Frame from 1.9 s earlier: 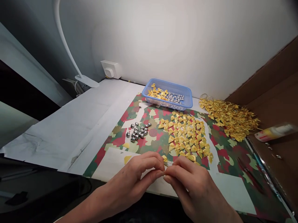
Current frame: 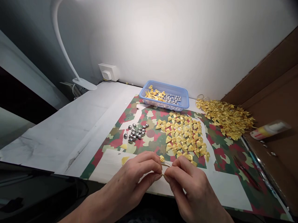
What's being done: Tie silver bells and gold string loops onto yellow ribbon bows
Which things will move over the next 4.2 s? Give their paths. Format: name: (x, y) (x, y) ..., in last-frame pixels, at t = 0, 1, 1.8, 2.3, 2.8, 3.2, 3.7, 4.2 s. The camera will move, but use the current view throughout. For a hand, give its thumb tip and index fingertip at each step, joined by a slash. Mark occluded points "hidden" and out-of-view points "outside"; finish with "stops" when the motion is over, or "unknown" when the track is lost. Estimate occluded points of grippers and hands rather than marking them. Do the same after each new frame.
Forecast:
yellow ribbon bow with silver bell and gold string: (162, 160) (155, 165) (161, 166) (160, 175) (159, 178) stops
left hand: (157, 172)/(160, 181) (153, 167)/(152, 174) (160, 169)/(159, 178) (160, 181)/(163, 196) (156, 184)/(163, 198) (154, 186)/(163, 197) (151, 186)/(159, 185) (151, 186)/(160, 187)
right hand: (172, 175)/(167, 183) (165, 157)/(162, 164) (170, 166)/(167, 175) (167, 184)/(161, 185) (169, 181)/(163, 184) (169, 184)/(162, 186) (167, 183)/(164, 198) (168, 183)/(161, 192)

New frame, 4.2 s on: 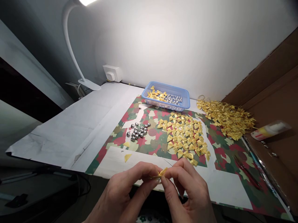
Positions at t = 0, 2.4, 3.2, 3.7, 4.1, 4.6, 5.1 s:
yellow ribbon bow with silver bell and gold string: (161, 174) (161, 159) (161, 161) (162, 161) stops
left hand: (153, 179)/(162, 179) (161, 158)/(154, 151) (160, 157)/(157, 151) (162, 159)/(160, 152) (161, 161)/(160, 155) (161, 160)/(160, 156) (162, 161)/(160, 159)
right hand: (169, 177)/(163, 185) (151, 184)/(141, 192) (172, 180)/(164, 179) (175, 178)/(166, 180) (175, 178)/(166, 181) (176, 178)/(174, 191) (178, 178)/(175, 192)

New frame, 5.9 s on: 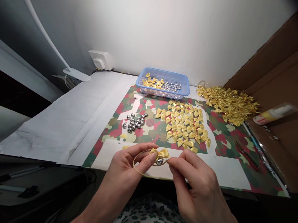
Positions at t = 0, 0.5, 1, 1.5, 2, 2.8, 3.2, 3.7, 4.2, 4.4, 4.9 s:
yellow ribbon bow with silver bell and gold string: (160, 154) (161, 155) (161, 157) (160, 157) (160, 159) (162, 160) (164, 159) (160, 155) (153, 155) (158, 165) (165, 169)
left hand: (162, 150)/(160, 149) (162, 152)/(161, 151) (162, 154)/(161, 151) (159, 156)/(158, 153) (159, 159)/(160, 157) (161, 159)/(163, 156) (159, 159)/(161, 153) (156, 154)/(159, 145) (156, 154)/(160, 146) (164, 161)/(162, 170) (167, 161)/(168, 153)
right hand: (180, 168)/(175, 180) (178, 165)/(169, 170) (179, 169)/(170, 174) (174, 166)/(165, 172) (175, 167)/(166, 173) (171, 167)/(164, 175) (169, 163)/(168, 158) (178, 159)/(170, 159) (160, 151)/(153, 160) (149, 138)/(149, 147) (144, 90)/(148, 96)

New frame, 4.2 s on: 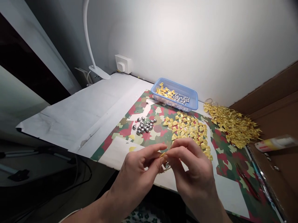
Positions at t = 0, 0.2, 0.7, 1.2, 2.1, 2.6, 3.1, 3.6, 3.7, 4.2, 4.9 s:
yellow ribbon bow with silver bell and gold string: (165, 159) (172, 167) (177, 173) (170, 161) (165, 146) (165, 150) (169, 163) (173, 174) (173, 174) (172, 170) (174, 168)
left hand: (167, 158)/(169, 152) (173, 167)/(171, 174) (178, 167)/(176, 160) (170, 156)/(167, 150) (167, 142)/(164, 138) (167, 144)/(164, 141) (170, 156)/(169, 153) (172, 168)/(174, 167) (173, 167)/(174, 167) (167, 166)/(172, 159) (174, 166)/(172, 179)
right hand: (174, 155)/(168, 163) (170, 141)/(171, 149) (171, 100)/(174, 106) (184, 133)/(179, 135) (170, 153)/(169, 159) (172, 155)/(170, 161) (205, 137)/(200, 130) (205, 119)/(199, 112) (205, 119)/(199, 113) (212, 129)/(205, 125) (177, 168)/(172, 181)

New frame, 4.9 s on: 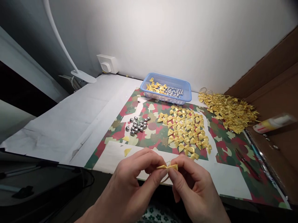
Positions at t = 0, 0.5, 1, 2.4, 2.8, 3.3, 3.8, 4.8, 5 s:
yellow ribbon bow with silver bell and gold string: (168, 167) (167, 165) (157, 157) (164, 157) (165, 157) (166, 158) (168, 161) stops
left hand: (166, 165)/(165, 180) (167, 166)/(165, 174) (163, 159)/(162, 167) (164, 154)/(162, 161) (164, 155)/(163, 162) (167, 155)/(164, 164) (170, 160)/(168, 168) (168, 158)/(168, 165) (170, 161)/(167, 168)
right hand: (170, 167)/(167, 180) (190, 151)/(181, 151) (183, 149)/(177, 133) (176, 173)/(168, 173) (177, 171)/(169, 173) (178, 171)/(169, 175) (175, 170)/(168, 175) (177, 171)/(167, 172) (177, 170)/(171, 176)

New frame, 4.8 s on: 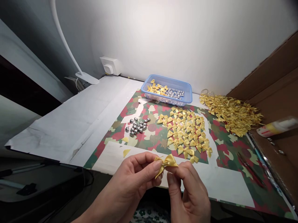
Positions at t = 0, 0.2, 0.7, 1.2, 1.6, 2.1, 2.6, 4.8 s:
yellow ribbon bow with silver bell and gold string: (166, 163) (166, 164) (165, 161) (160, 163) (157, 166) (155, 162) (150, 159) (151, 146)
left hand: (165, 160)/(165, 168) (167, 163)/(164, 170) (165, 161)/(165, 167) (159, 161)/(159, 169) (156, 163)/(153, 171) (148, 161)/(147, 168) (144, 158)/(147, 164) (148, 146)/(148, 149)
right hand: (175, 175)/(164, 175) (175, 173)/(168, 179) (182, 169)/(180, 161) (177, 170)/(169, 177) (166, 145)/(164, 153) (168, 143)/(170, 148) (160, 167)/(160, 164) unknown

